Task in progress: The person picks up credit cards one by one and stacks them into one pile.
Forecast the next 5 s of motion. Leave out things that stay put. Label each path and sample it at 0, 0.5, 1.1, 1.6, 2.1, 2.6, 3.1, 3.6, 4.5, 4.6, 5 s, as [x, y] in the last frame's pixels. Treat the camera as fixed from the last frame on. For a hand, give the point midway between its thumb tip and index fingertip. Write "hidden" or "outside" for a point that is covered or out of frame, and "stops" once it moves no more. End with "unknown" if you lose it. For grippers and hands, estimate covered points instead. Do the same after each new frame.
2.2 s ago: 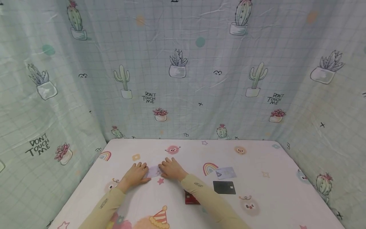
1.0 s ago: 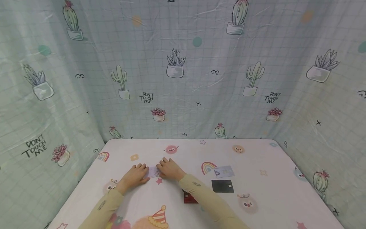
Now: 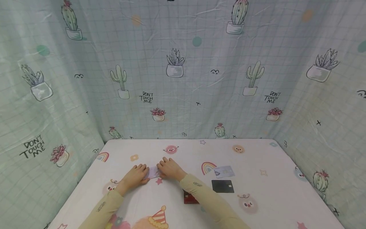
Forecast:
lilac patterned card: [153, 172] [153, 172] [153, 172] [153, 173] [155, 173] [157, 175] [158, 178] [161, 181] [166, 184] [167, 184] [171, 187]
left hand: [147, 175] [147, 175] [148, 175] [148, 175] [149, 176] [150, 178] [152, 181] [154, 183] [158, 186] [159, 187] [163, 190]
right hand: [158, 172] [158, 172] [158, 171] [158, 171] [159, 173] [161, 174] [162, 177] [164, 180] [170, 184] [171, 184] [174, 187]

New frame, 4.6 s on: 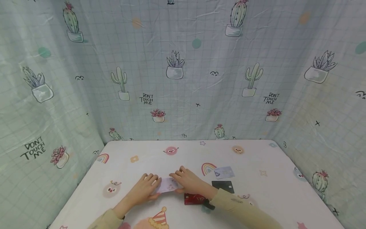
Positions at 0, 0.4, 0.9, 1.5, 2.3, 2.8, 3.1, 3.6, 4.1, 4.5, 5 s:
lilac patterned card: [168, 185] [171, 188] [175, 190] [181, 191] [187, 192] [191, 193] [193, 193] [195, 194] [196, 196] stops
left hand: [160, 188] [163, 191] [167, 192] [172, 193] [179, 195] [182, 195] [184, 196] [186, 198] stops
right hand: [171, 185] [174, 188] [178, 190] [183, 191] [190, 192] [194, 192] [196, 193] [200, 195] stops

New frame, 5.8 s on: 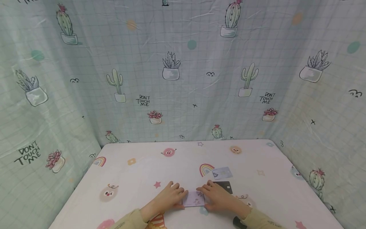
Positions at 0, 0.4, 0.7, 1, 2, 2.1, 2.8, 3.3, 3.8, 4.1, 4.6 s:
left hand: [185, 202] [186, 202] [186, 202] [186, 202] [186, 200] [186, 201] [186, 201] [187, 199] [189, 195] [192, 192] [199, 188]
right hand: [198, 199] [199, 199] [198, 199] [198, 199] [198, 199] [198, 199] [199, 200] [203, 198] [211, 192] [215, 189] [221, 187]

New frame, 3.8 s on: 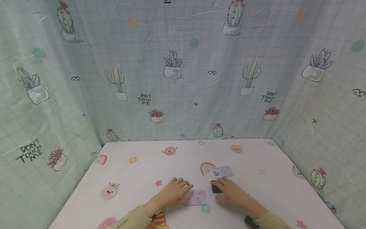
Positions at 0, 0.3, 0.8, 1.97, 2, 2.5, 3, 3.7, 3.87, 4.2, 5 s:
left hand: [191, 194] [194, 191] [200, 187] [210, 180] [210, 180] [213, 175] [215, 174] stops
right hand: [212, 191] [216, 188] [222, 185] [227, 174] stops

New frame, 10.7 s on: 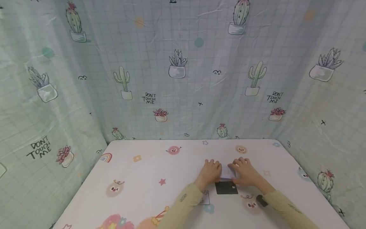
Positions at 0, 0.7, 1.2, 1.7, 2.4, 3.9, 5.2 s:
pale blue card: [227, 172] [226, 172] [223, 173] [221, 174] [217, 177] [207, 183] [199, 191]
left hand: [219, 172] [217, 172] [215, 174] [213, 175] [209, 177] [198, 184] [192, 193]
right hand: [229, 173] [228, 173] [224, 174] [223, 175] [219, 178] [209, 184] [204, 192]

